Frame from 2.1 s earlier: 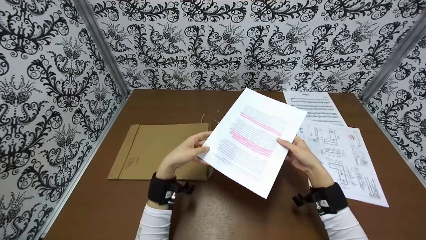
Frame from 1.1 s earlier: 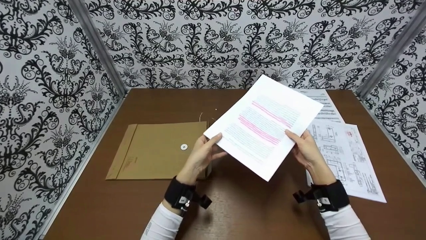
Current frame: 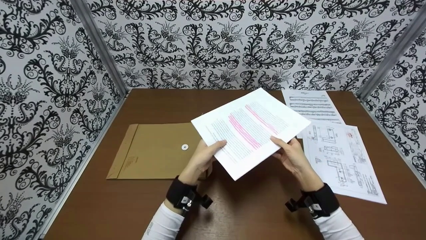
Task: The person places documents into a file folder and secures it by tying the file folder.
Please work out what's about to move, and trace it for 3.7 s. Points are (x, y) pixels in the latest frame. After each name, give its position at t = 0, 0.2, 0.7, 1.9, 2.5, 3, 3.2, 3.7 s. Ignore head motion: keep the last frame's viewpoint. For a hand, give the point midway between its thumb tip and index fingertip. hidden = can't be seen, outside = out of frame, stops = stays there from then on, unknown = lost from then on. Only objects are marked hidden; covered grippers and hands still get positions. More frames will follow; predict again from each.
white text document with pink highlighting: (250, 131) (249, 132) (250, 134) (253, 145) (251, 147) (250, 142) stops
left hand: (228, 140) (227, 141) (227, 141) (224, 147) (221, 148) (208, 146) (206, 146) (210, 146)
right hand: (275, 135) (279, 134) (296, 128) (286, 139) (280, 146) (279, 142) (278, 141) (279, 138)

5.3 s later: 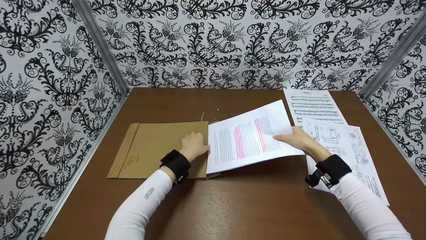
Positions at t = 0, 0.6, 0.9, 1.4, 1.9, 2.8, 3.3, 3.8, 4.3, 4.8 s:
white text document with pink highlighting: (250, 139) (249, 138) (246, 138) (244, 141) (236, 144) (220, 146) (216, 145) stops
left hand: (205, 148) (206, 145) (204, 144) (204, 144) (203, 142) (205, 141) stops
right hand: (276, 137) (275, 138) (273, 140) (271, 143) (261, 147) (242, 148) (233, 148) (229, 147) (228, 146) (234, 144)

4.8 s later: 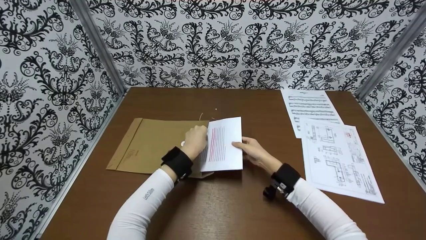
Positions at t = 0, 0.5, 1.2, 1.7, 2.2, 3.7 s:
right hand: (233, 144) (240, 147) (233, 147) (227, 145) (226, 144) (219, 148)

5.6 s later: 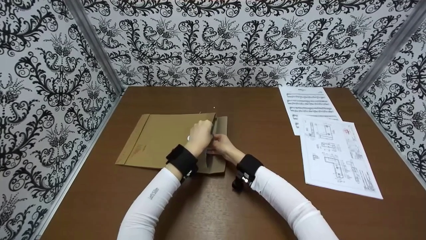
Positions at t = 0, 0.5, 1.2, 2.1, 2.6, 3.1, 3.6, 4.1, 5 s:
white technical drawing sheet: (337, 155) (337, 155) (337, 155) (337, 155) (337, 155) (337, 155) (337, 155) (338, 156) (328, 157)
left hand: (210, 134) (212, 133) (211, 132) (213, 139) (221, 139) (241, 156) (251, 169) (252, 177) unknown
right hand: (209, 144) (326, 102) (214, 141) (237, 140) (266, 139) (298, 143) (335, 149) (349, 160) (341, 167)

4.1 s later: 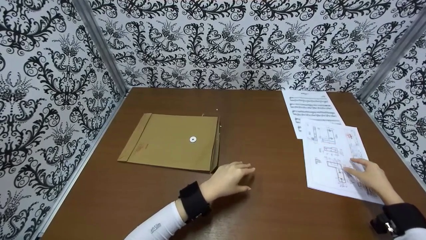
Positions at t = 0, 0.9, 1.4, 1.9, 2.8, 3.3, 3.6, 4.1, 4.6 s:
white technical drawing sheet: (340, 160) (331, 161) (319, 164) (306, 166) (280, 166) (268, 167) (263, 168) stops
right hand: (351, 165) (343, 172) (332, 176) (319, 180) (291, 183) (280, 184) (275, 184) (276, 182) (285, 168)

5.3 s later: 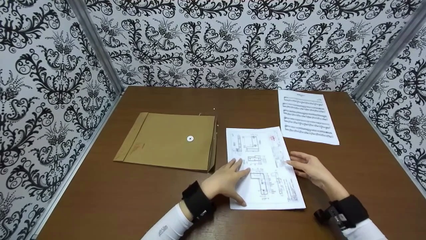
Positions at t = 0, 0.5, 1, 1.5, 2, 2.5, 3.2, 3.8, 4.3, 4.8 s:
white technical drawing sheet: (260, 167) (261, 166) (261, 166) (262, 163) (270, 148) (268, 140) (259, 137) (253, 139) (248, 144) (244, 150)
right hand: (290, 159) (285, 164) (285, 163) (285, 160) (295, 151) (292, 143) (282, 141) (280, 139) (282, 135) (283, 135)

